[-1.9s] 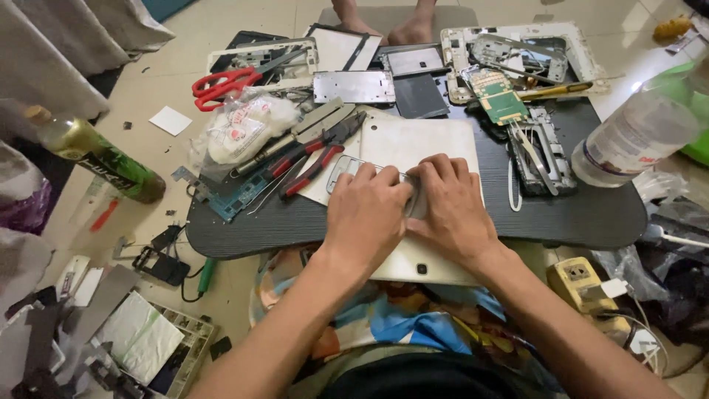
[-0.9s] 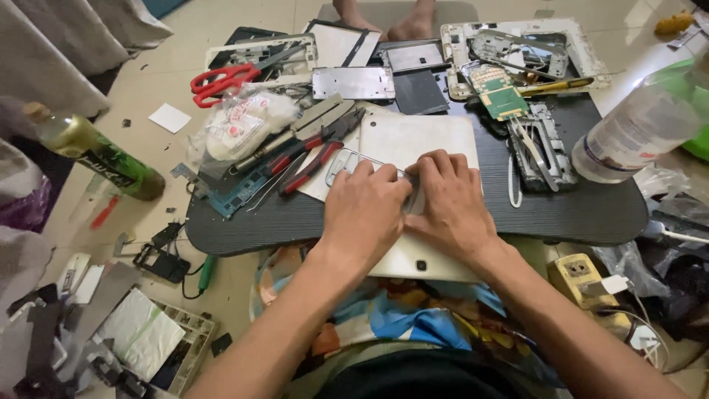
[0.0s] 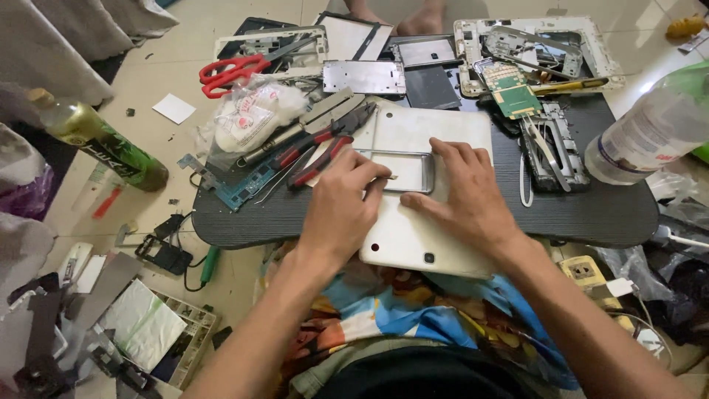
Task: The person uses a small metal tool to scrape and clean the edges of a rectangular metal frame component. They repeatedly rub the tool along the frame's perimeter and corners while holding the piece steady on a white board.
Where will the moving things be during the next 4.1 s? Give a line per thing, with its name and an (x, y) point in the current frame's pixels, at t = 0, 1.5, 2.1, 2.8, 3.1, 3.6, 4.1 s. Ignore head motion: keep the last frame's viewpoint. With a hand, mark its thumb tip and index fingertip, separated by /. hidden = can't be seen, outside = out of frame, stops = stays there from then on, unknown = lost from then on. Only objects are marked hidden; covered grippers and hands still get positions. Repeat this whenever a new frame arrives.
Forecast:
rectangular metal phone frame: (390, 172) (406, 177) (405, 178) (419, 172) (418, 171) (399, 166) (404, 167)
small flat dark scraper tool: (383, 178) hidden hidden hidden hidden (356, 175) (360, 170)
left hand: (381, 180)/(390, 176) (415, 161)/(419, 166) (416, 163)/(417, 168) (421, 177)/(417, 186) (415, 172)/(414, 181) (355, 177)/(359, 172) (356, 171)/(361, 165)
right hand: (404, 196)/(429, 145) (420, 202)/(423, 156) (420, 200)/(424, 157) (420, 198)/(421, 154) (419, 197)/(421, 153) (398, 191)/(421, 149) (395, 193)/(432, 151)

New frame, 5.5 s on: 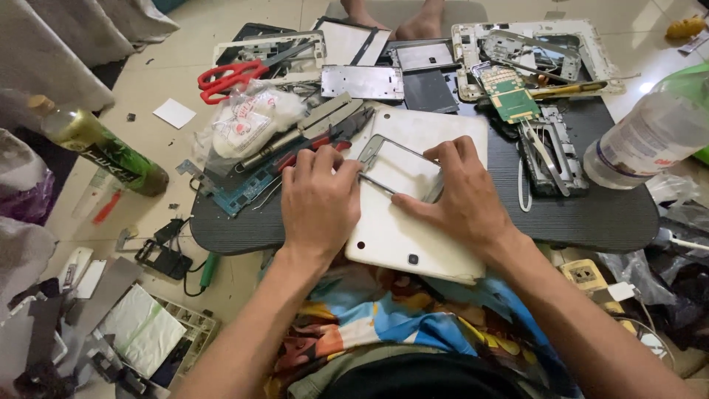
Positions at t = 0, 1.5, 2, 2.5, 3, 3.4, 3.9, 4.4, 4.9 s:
small flat dark scraper tool: (359, 173) (351, 172) (353, 171) (355, 170) (356, 169) (359, 166) (353, 164) (342, 157) (345, 161)
left hand: (351, 172)/(358, 170) (341, 165)/(350, 163) (350, 165)/(358, 168) (347, 164)/(354, 166) (350, 171)/(355, 167) (350, 170)/(357, 167) (352, 170)/(354, 165) (346, 161)/(346, 152) (359, 168)/(362, 172)

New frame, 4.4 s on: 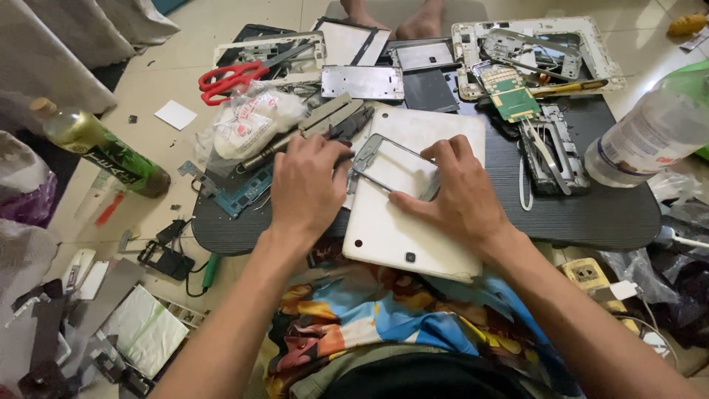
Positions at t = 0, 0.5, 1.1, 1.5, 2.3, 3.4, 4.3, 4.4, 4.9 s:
small flat dark scraper tool: (343, 158) (347, 162) (351, 167) (353, 170) (384, 186) hidden hidden hidden (366, 177)
left hand: (347, 163)/(347, 153) (360, 169)/(363, 173) (353, 172)/(355, 169) (350, 171)/(351, 168) (376, 186)/(379, 182) (358, 188)/(360, 184) (358, 181)/(360, 183) (357, 176)/(361, 178) (358, 174)/(364, 176)
right hand: (391, 192)/(425, 154) (392, 192)/(424, 154) (391, 193)/(423, 154) (391, 193)/(424, 154) (391, 193)/(424, 155) (379, 191)/(388, 153) stops

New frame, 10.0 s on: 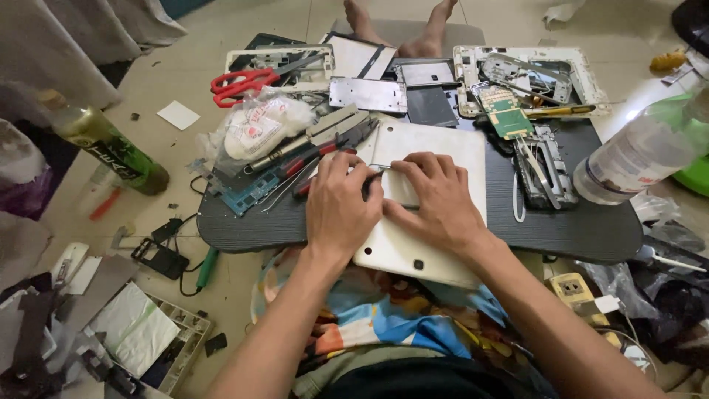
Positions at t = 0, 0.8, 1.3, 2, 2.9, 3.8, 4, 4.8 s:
rectangular metal phone frame: (397, 186) (396, 186) (398, 185) (398, 186) (402, 187) (405, 186) (404, 187) (413, 178)
small flat dark scraper tool: (371, 183) (369, 180) (371, 178) (371, 178) (385, 169) (379, 183) (383, 163) (372, 176)
right hand: (382, 202)/(394, 166) (380, 202)/(396, 161) (382, 202)/(397, 163) (384, 199)/(394, 164) (389, 200)/(394, 166) (388, 200)/(393, 165) (386, 202)/(393, 169) (408, 208)/(445, 162)

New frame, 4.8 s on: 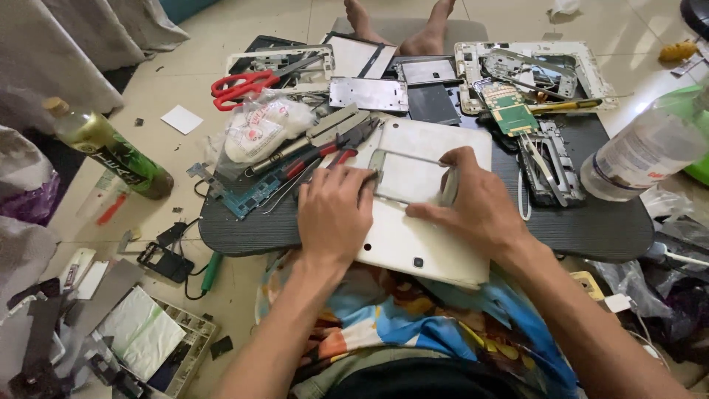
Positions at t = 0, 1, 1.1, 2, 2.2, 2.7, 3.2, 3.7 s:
small flat dark scraper tool: (371, 178) hidden hidden (352, 161) (356, 171) (349, 167) (348, 165) (366, 187)
left hand: (371, 182)/(371, 176) (392, 151)/(400, 150) (414, 164)/(424, 161) (365, 153)/(367, 156) (374, 169)/(374, 172) (343, 160)/(355, 160) (342, 162)/(352, 164) (376, 182)/(384, 182)
right hand: (408, 210)/(445, 163) (430, 169)/(437, 187) (430, 172)/(438, 188) (433, 159)/(432, 178) (422, 167)/(434, 142) (387, 188)/(406, 148) (385, 187)/(406, 144) (381, 197)/(403, 153)

